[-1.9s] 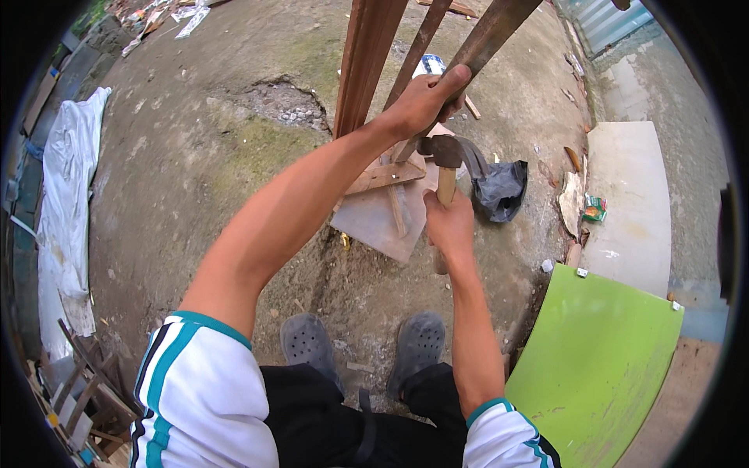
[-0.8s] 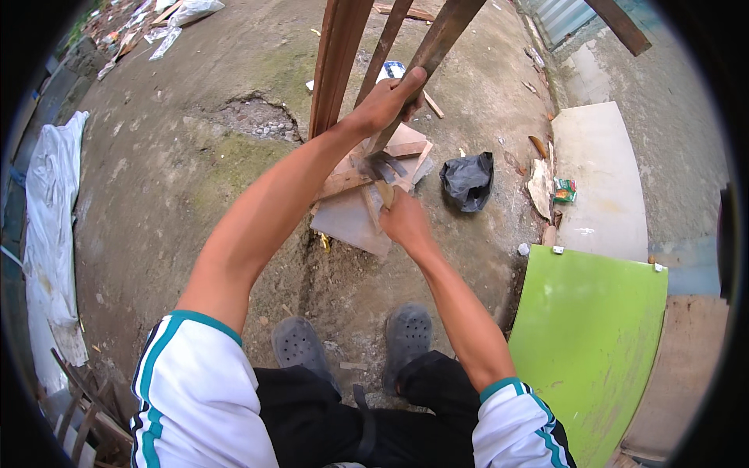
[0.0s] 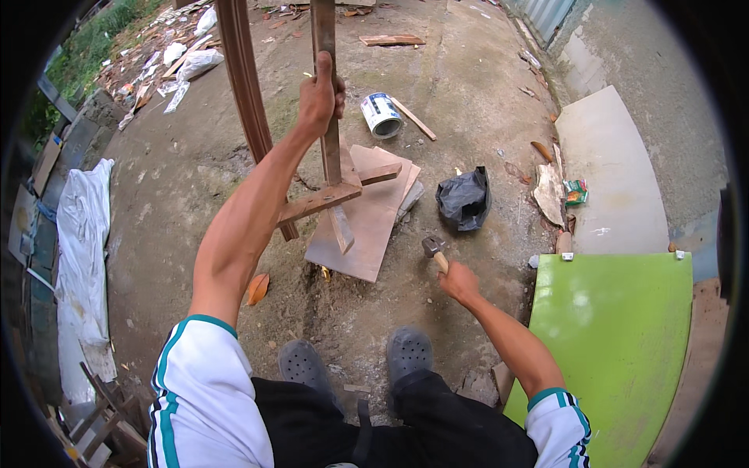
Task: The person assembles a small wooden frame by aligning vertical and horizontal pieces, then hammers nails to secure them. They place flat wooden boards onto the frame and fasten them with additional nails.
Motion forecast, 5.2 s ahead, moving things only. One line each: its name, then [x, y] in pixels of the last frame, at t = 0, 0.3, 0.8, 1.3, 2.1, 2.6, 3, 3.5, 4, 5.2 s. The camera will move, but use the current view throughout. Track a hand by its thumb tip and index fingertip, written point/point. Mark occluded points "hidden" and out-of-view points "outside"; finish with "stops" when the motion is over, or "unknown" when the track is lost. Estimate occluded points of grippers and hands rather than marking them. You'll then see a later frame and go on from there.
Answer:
claw hammer with wooden handle: [441, 261] [430, 279] [430, 284] stops
wooden frame with attached panel: [324, 70] [246, 63] [179, 113] [205, 121] [262, 97] [240, 68] [202, 134] [201, 231] [194, 264] [184, 262]
left hand: [324, 56]/[340, 91] [224, 23]/[258, 52] [128, 69]/[151, 79] [145, 87]/[162, 95] [276, 64]/[262, 88] [264, 62]/[256, 85] [206, 150]/[196, 150] [200, 237]/[196, 237] [213, 279]/[196, 266] [141, 319]/[152, 333]
right hand: [438, 277]/[450, 272] [431, 293]/[443, 283] [348, 273]/[355, 258] [284, 257]/[287, 234] [349, 241]/[353, 231] [352, 197]/[362, 187] [461, 69]/[406, 85] [308, 161]/[321, 166] [289, 194]/[311, 173] [252, 186]/[276, 151]

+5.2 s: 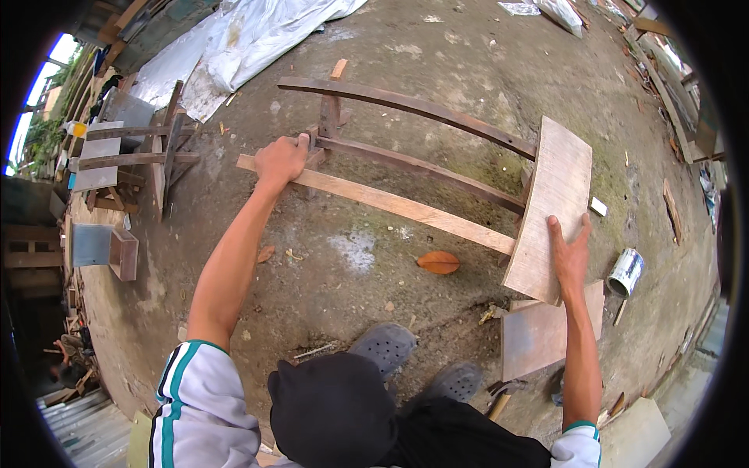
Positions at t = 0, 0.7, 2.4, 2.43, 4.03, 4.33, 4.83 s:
wooden frame with attached panel: [424, 167] [421, 168] [437, 191] [432, 193] [399, 179] [411, 178] [412, 180]
left hand: [303, 136]/[294, 154] [296, 139]/[296, 141] [299, 124]/[287, 119] [298, 126]/[284, 119] [276, 153]/[260, 123] [307, 150]/[289, 114] [306, 153]/[288, 115]
right hand: [552, 218]/[585, 215] [552, 219]/[587, 215] [599, 286]/[603, 269] [599, 287]/[603, 271] [534, 179]/[555, 155] [515, 174]/[534, 150] [516, 176]/[534, 152]

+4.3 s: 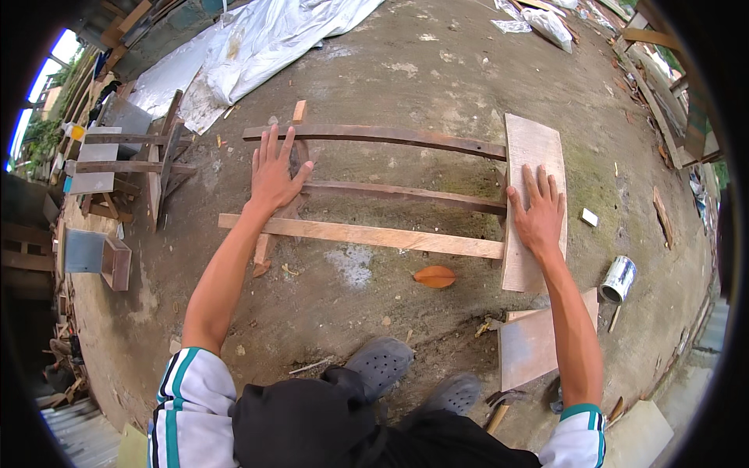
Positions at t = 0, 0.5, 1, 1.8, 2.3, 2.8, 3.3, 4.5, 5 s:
wooden frame with attached panel: [410, 194] [411, 196] [412, 194] [403, 193] [406, 190] [412, 194] [412, 194] [431, 204] [430, 201]
left hand: [308, 164]/[291, 128] [307, 168]/[291, 129] [309, 163]/[294, 124] [289, 183]/[277, 153] [427, 197]/[409, 134] [438, 197]/[423, 141] [420, 166]/[408, 121] [426, 263]/[381, 245] [408, 262]/[386, 250]

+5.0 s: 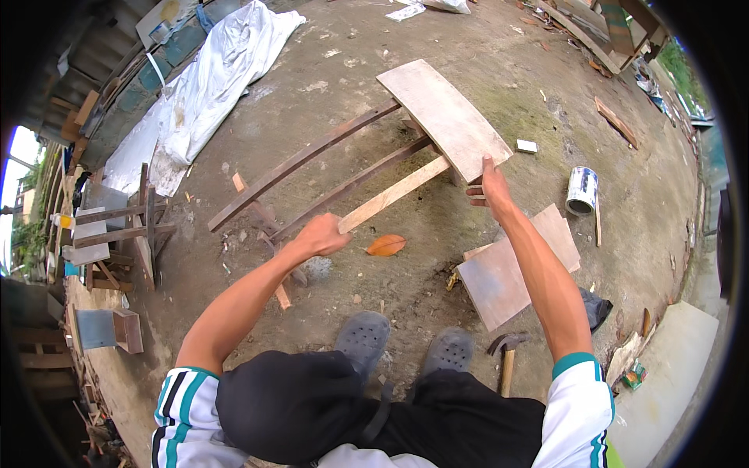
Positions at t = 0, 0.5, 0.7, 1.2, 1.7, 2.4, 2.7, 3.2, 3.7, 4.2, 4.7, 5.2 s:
wooden frame with attached panel: [353, 181] [352, 181] [353, 180] [356, 160] [327, 160] [340, 169] [341, 168] [342, 169] [341, 167] [359, 170] stops
left hand: [351, 238]/[334, 236] [317, 153]/[297, 143] [309, 148]/[291, 169] [310, 138]/[294, 169] [299, 160]/[295, 172] [345, 186]/[348, 194] [340, 191]/[312, 189] [357, 165]/[341, 167] [329, 173]/[306, 184] [362, 183]/[333, 201] [395, 209]/[358, 206] [394, 214]/[361, 203]
right hand: [487, 152]/[480, 168] [425, 186]/[418, 203] [359, 220]/[383, 210] [394, 181]/[405, 169] [430, 178]/[452, 181] [460, 164]/[474, 161] [462, 159]/[472, 138] [446, 178]/[449, 139] [413, 234]/[441, 241] [465, 212]/[494, 209] [467, 216]/[485, 200] [462, 233]/[481, 191]

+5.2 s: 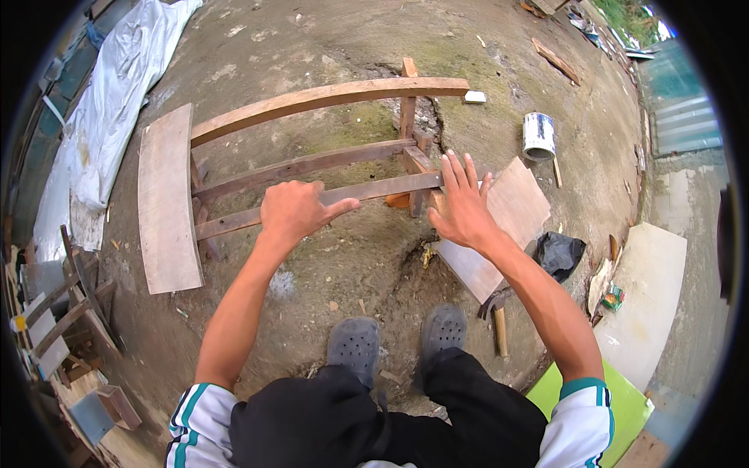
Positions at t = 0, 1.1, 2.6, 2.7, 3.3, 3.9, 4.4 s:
wooden frame with attached panel: [304, 166] [343, 171] [298, 166] [300, 164] [339, 182] [328, 185] [328, 185]
plywood board with gray patch: [501, 222] [490, 224] [551, 170] [551, 167] [562, 144] [336, 209] [329, 215]
left hand: [357, 208]/[311, 202] [378, 176]/[362, 154] [319, 185]/[280, 206] [327, 184]/[286, 205] [382, 208]/[344, 226] [249, 242]/[230, 222] [290, 211]/[266, 188]
right hand: [435, 210]/[448, 159] [482, 238]/[489, 241] [566, 179]/[555, 180] [569, 178]/[557, 179] [580, 150]/[560, 148] [354, 169]/[362, 178] [367, 190]/[394, 167]

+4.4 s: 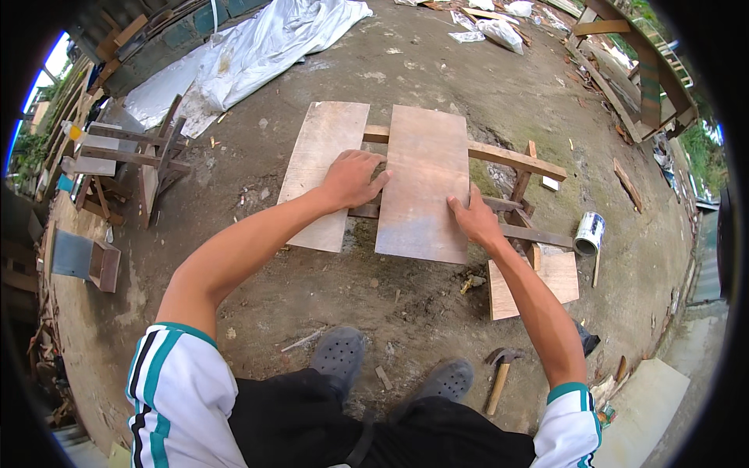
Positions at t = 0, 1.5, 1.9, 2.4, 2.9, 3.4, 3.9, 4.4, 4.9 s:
plywood board with gray patch: [425, 184] [425, 183] [424, 183] [425, 182] [434, 148] [423, 190] [424, 183] stops
left hand: [391, 179]/[380, 158] [358, 161]/[349, 138] [406, 181]/[389, 150] [408, 172]/[394, 143] [396, 111]/[396, 123] [391, 170]/[390, 164] [394, 159]/[392, 143] [397, 166]/[392, 163] [394, 165]/[385, 160]
right hand: [449, 197]/[472, 196] [441, 187]/[474, 173] [442, 187]/[472, 172] [449, 191]/[466, 186] [432, 170]/[449, 166] [458, 202]/[466, 199] [454, 199]/[462, 196] [451, 199]/[463, 188] [448, 201]/[460, 186]

